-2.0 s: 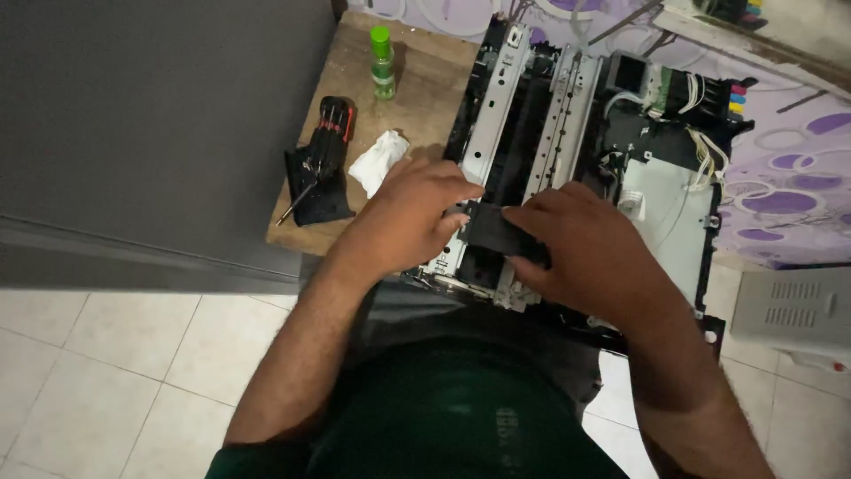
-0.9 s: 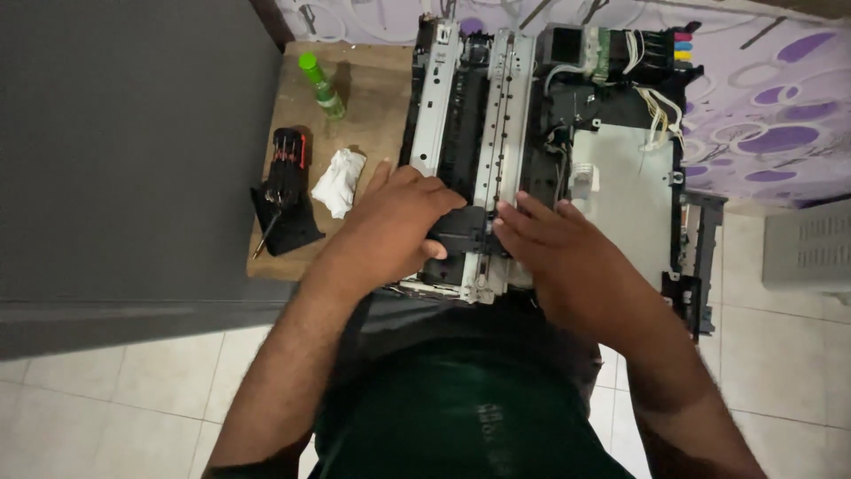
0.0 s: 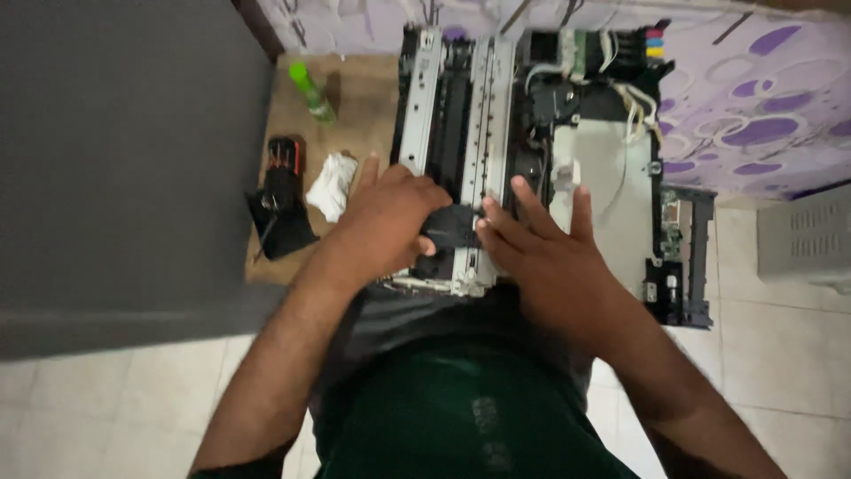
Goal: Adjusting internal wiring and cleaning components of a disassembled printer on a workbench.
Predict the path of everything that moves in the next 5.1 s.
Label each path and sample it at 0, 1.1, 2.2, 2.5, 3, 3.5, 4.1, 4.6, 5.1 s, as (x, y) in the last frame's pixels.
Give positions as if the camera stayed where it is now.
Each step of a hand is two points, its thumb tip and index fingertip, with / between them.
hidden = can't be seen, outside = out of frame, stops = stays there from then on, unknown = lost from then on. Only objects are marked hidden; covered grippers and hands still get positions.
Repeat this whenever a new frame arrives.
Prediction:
thin clear plastic strip: (620, 186) hidden hidden hidden (637, 213) (623, 210) (542, 283) (486, 292) (483, 290)
left hand: (428, 252)/(446, 210) (451, 256)/(446, 233) (446, 245)/(435, 234) (443, 256)/(442, 225) (397, 247)/(395, 192) (361, 237)/(357, 191) (391, 251)/(391, 210) (385, 253)/(389, 215) (398, 258)/(403, 216)
right hand: (544, 275)/(484, 231) (570, 277)/(574, 229) (594, 272)/(595, 225) (596, 292)/(597, 247) (657, 207)/(666, 200) (630, 193)/(630, 209) (527, 272)/(530, 298) (466, 296)/(480, 323) (464, 292)/(488, 322)

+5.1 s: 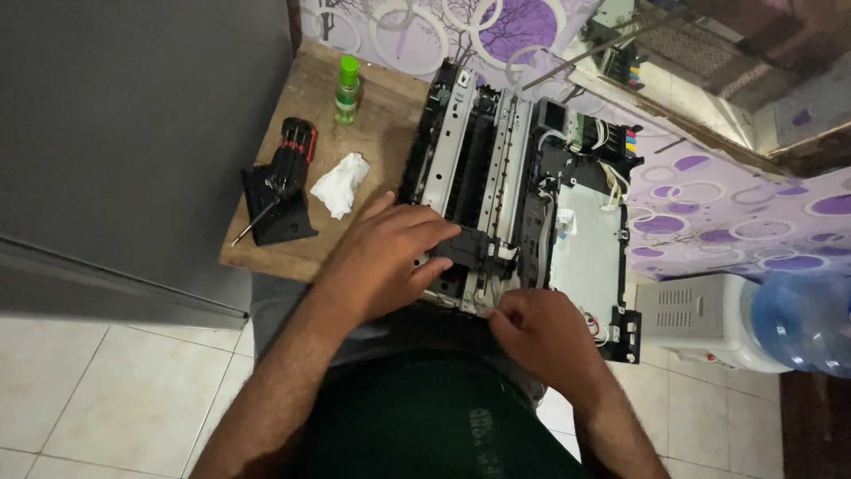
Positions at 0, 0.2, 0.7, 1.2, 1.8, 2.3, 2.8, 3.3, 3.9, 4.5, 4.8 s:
thin clear plastic strip: (492, 311) (489, 309) (486, 295) (499, 275) hidden hidden (498, 215) (508, 189) (504, 169) stops
left hand: (444, 267)/(458, 229) (447, 266)/(456, 234) (450, 266)/(458, 234) (445, 262)/(455, 230) (436, 249)/(448, 218) (496, 287)/(502, 262) (485, 276)/(485, 255) (455, 248)/(455, 222) (473, 323)/(518, 221) (472, 319)/(510, 221) (478, 311)/(500, 217)
right hand: (489, 310)/(512, 340) (487, 308)/(495, 331) (485, 287)/(492, 312) (503, 272)/(516, 288) (496, 238)/(476, 235) (495, 215)/(489, 211) (505, 188)/(506, 193) (523, 141)/(517, 143) (530, 91)/(525, 103) (529, 81)/(520, 85) (532, 77)/(516, 80)

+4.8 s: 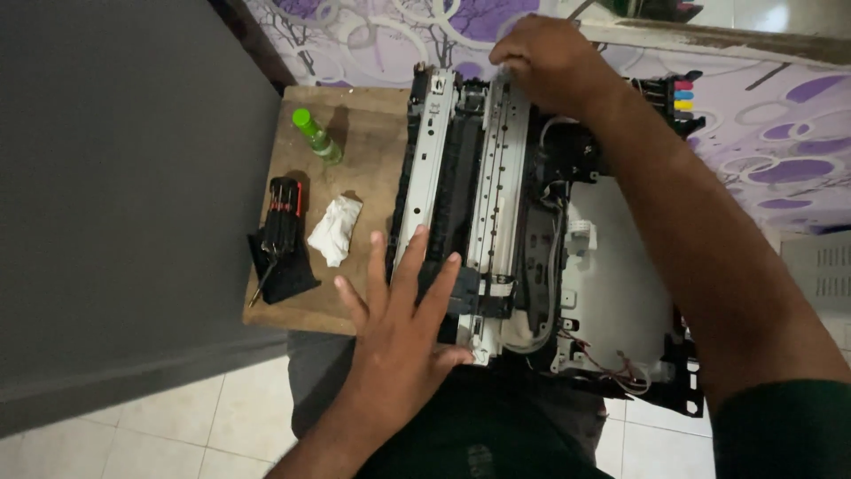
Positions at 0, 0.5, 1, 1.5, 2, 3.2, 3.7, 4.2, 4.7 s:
disassembled printer: (543, 226) (543, 226) (535, 233) (536, 276) (539, 288) (532, 277) (528, 276) (527, 280) (531, 287)
thin clear plastic strip: (492, 180) (485, 200) hidden hidden hidden hidden hidden hidden hidden
left hand: (464, 359)/(459, 259) (475, 353)/(454, 261) (468, 368)/(455, 266) (408, 245)/(388, 223) (421, 207)/(413, 227) (463, 132)/(477, 153) (514, 174)/(491, 167) (507, 185)/(508, 167) (522, 189)/(529, 180)
right hand: (509, 56)/(495, 63) (693, 219)/(698, 200) (707, 213)/(674, 205) (742, 297)/(702, 276) (729, 330)/(701, 312) (591, 413)/(565, 374) (662, 454)/(648, 451) (760, 317)/(753, 311) (639, 164)/(634, 119)

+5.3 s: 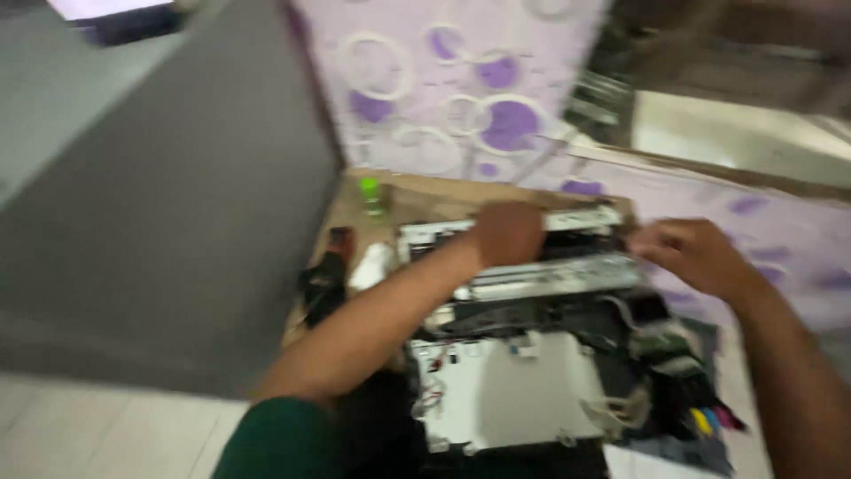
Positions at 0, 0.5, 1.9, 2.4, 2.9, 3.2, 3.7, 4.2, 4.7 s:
left hand: (550, 253)/(561, 239) (523, 244)/(519, 254) (412, 295)/(407, 282) (416, 301)/(408, 279) (414, 301)/(407, 279) stops
right hand: (637, 249)/(632, 246) (638, 237)/(639, 244) (644, 248)/(645, 242) stops

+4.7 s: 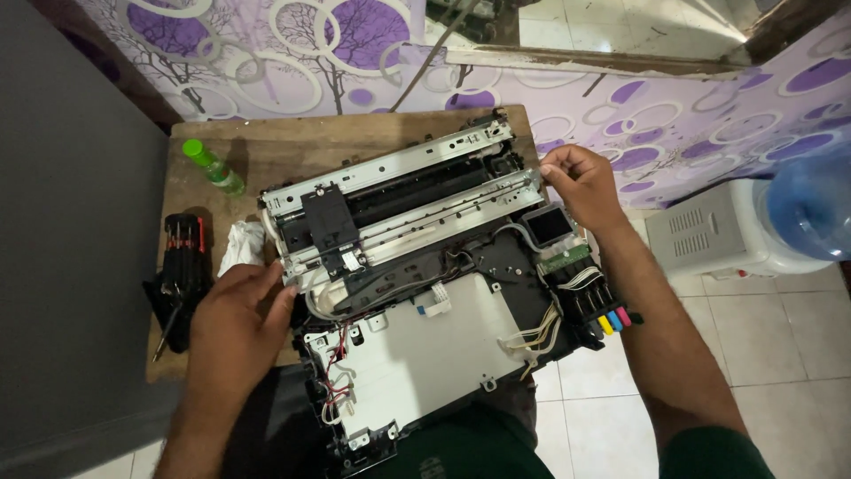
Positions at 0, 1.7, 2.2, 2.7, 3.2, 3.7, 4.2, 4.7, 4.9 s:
white tissue: (242, 246) (228, 234) (402, 347) (442, 344) (424, 336) (442, 345) (485, 344) (483, 354) (475, 353)
left hand: (291, 291)/(280, 261) (224, 248)/(216, 243) (368, 337)/(374, 313) (410, 312)/(416, 312) (392, 301)/(393, 267) (443, 388)/(422, 304) (474, 342)/(477, 333) (461, 354)/(455, 296) (460, 349)/(434, 292)

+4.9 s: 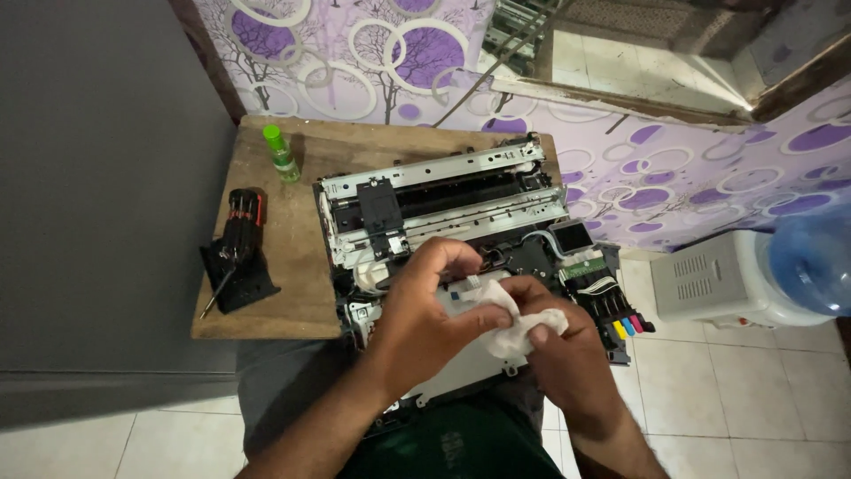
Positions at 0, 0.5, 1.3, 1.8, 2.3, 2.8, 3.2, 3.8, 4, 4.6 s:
white tissue: (516, 322) (595, 223) (532, 163) stops
left hand: (507, 312)/(484, 267) (458, 296)/(446, 254) (398, 278)/(399, 255) (393, 282)/(393, 258) (388, 285)/(389, 262) (384, 285)/(387, 262) (378, 282)/(381, 262) (366, 285)/(370, 263) (374, 289)/(378, 265) (375, 291)/(379, 268)
right hand: (538, 330)/(514, 329) (574, 227)/(576, 207) (536, 173)/(543, 161) (529, 171)/(539, 160) (529, 170)/(539, 158) (528, 171)/(534, 157) (532, 172)/(544, 160) (529, 172)/(531, 153) stops

